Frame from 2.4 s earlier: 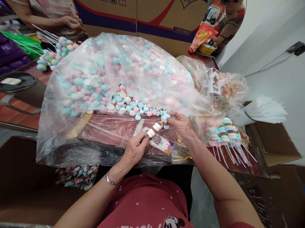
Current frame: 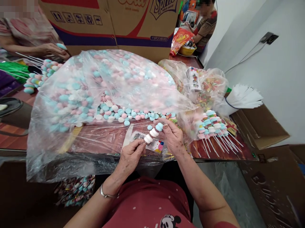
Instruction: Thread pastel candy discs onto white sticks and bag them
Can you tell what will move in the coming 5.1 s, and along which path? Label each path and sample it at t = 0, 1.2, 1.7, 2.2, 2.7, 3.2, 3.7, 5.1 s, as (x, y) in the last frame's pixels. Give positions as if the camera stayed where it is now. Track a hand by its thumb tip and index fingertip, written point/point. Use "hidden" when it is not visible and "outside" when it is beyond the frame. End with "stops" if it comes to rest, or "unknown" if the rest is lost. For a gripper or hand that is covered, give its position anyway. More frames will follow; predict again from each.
white and blue candy skewer: (153, 134) (216, 121) (206, 120) (214, 122) stops
printed clear candy wrapper: (149, 142) (149, 142) (149, 142) (149, 142) (149, 142) (149, 142) (152, 143) (162, 146)
right hand: (164, 126)/(159, 119) (214, 124)/(220, 115) (204, 122)/(204, 119) (240, 137)/(230, 130) (188, 149)/(183, 143) (196, 149)/(192, 145) (202, 149)/(192, 152) (172, 148)/(166, 147)

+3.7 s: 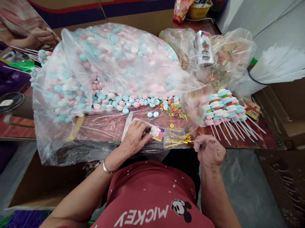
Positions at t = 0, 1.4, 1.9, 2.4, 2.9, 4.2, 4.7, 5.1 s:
white and blue candy skewer: (228, 101) (228, 101) (228, 101) (228, 101) (228, 101) (232, 105) (186, 131) (178, 132)
printed clear candy wrapper: (152, 131) (160, 134) (162, 135) (163, 145) (164, 154) (150, 143) (144, 143) (142, 144)
left hand: (151, 133)/(149, 132) (159, 134)/(158, 135) (161, 140)/(162, 142) (163, 145)/(161, 147) (165, 145)/(166, 148) (154, 135)/(152, 138) (150, 138)/(147, 141) (149, 140)/(145, 141)
right hand: (209, 137)/(197, 141) (172, 136)/(165, 135) (172, 142)/(166, 142) (173, 141)/(170, 144) (180, 142)/(177, 144) (244, 124)/(237, 121) (212, 137)/(203, 131) (202, 136)/(194, 132)

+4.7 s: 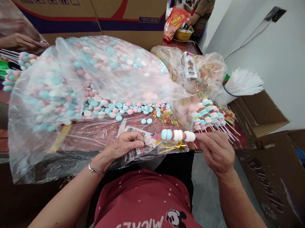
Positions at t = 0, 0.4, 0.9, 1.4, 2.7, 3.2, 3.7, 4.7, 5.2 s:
white and blue candy skewer: (178, 136) (170, 136) (169, 139) (168, 141) (161, 148) (166, 148) (149, 140) (140, 127) (131, 126)
printed clear candy wrapper: (139, 149) (137, 150) (136, 150) (138, 149) (146, 150) (142, 140) (138, 129) (135, 120) (130, 123)
left hand: (145, 144)/(142, 146) (144, 145)/(139, 147) (144, 143)/(139, 147) (144, 142)/(138, 146) (151, 154)/(153, 152) (166, 150)/(173, 147) (139, 123)/(137, 118) (152, 127)/(149, 127) (149, 129)/(153, 136)
right hand: (200, 139)/(192, 134) (192, 139)/(185, 136) (190, 141)/(185, 139) (188, 139)/(185, 139) (179, 147)/(177, 150) (172, 150)/(169, 155) (160, 151)/(157, 155) (149, 148)/(150, 155) (153, 143)/(150, 133)

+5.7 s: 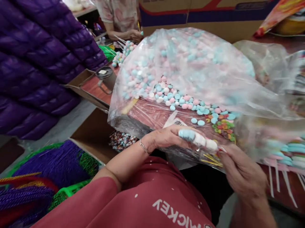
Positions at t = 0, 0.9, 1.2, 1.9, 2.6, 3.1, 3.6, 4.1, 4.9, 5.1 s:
white and blue candy skewer: (199, 140) (176, 173) (180, 169) (188, 160) (191, 156) (192, 156) (198, 158) (205, 171) (201, 165) (198, 165)
printed clear candy wrapper: (196, 139) (175, 174) (179, 170) (187, 161) (191, 157) (191, 156) (197, 159) (203, 172) (200, 166) (197, 165)
clear packet of gold twist ties: (212, 160) (212, 160) (212, 160) (212, 160) (226, 162) (224, 165) (277, 178) stops
single gold twist tie: hidden hidden hidden hidden hidden hidden hidden (249, 178) (217, 158) (218, 156)
left hand: (197, 148)/(205, 137) (203, 183)/(190, 184) (196, 176)/(194, 180) (205, 154)/(194, 153) (210, 152)/(199, 150) (210, 151)/(197, 148) (212, 151)/(203, 150) (225, 167)/(214, 165) (221, 158)/(212, 157) (221, 159)/(212, 158)
right hand: (219, 153)/(211, 148) (202, 179)/(192, 171) (207, 179)/(208, 190) (233, 162)/(219, 152) (263, 161)/(252, 151) (242, 175)/(236, 178) outside/(303, 196) (241, 168)/(235, 170) (220, 166)/(215, 158) (221, 163)/(213, 161)

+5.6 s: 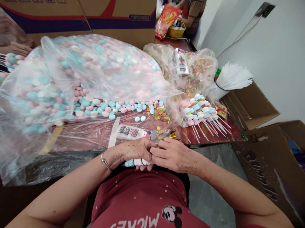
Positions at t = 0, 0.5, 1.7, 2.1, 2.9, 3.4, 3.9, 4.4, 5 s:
white and blue candy skewer: (138, 162) (153, 127) hidden hidden hidden hidden hidden hidden hidden
printed clear candy wrapper: (136, 163) (154, 127) hidden hidden hidden hidden hidden hidden hidden
printed clear candy wrapper: (133, 133) (133, 133) (133, 133) (127, 132) (139, 141) (144, 148) (147, 150) (140, 151) (129, 151)
pink, blue and white candy skewer: hidden hidden hidden hidden hidden hidden hidden (200, 114) (168, 131)
single gold twist tie: (155, 145) (159, 128) hidden hidden hidden hidden hidden hidden hidden
left hand: (156, 164)/(155, 164) (157, 139)/(159, 139) unknown
right hand: (155, 160)/(154, 159) (161, 122)/(159, 127) (146, 131)/(147, 132) (146, 128)/(143, 127) (151, 133)/(151, 139) (156, 134)/(157, 141) (195, 127)/(195, 120) (199, 126)/(196, 126) (194, 138)/(188, 136)

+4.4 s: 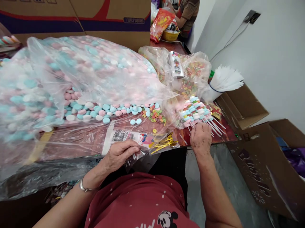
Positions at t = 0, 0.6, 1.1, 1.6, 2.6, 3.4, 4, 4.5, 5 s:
printed clear candy wrapper: (136, 156) (123, 157) (121, 158) (121, 160) (122, 158) (119, 159) (119, 147) (131, 131) (125, 123)
pink, blue and white candy skewer: (195, 115) (164, 133) (160, 146) (158, 148) (151, 150) (147, 152) (144, 147) (149, 143) (144, 143)
left hand: (138, 148)/(139, 153) (133, 148)/(132, 154) (132, 151)/(128, 158) (132, 154)/(127, 159) (132, 153)/(128, 157) (129, 154)/(129, 157) (120, 135)/(133, 138) (124, 135)/(139, 137) (134, 129)/(140, 124)
right hand: (194, 127)/(192, 127) (190, 140)/(184, 138) (187, 143)/(179, 143) (182, 141)/(180, 144) (174, 144)/(174, 149) (170, 147)/(170, 152) (168, 150)/(165, 154) (168, 156)/(165, 162) (164, 157)/(160, 162)

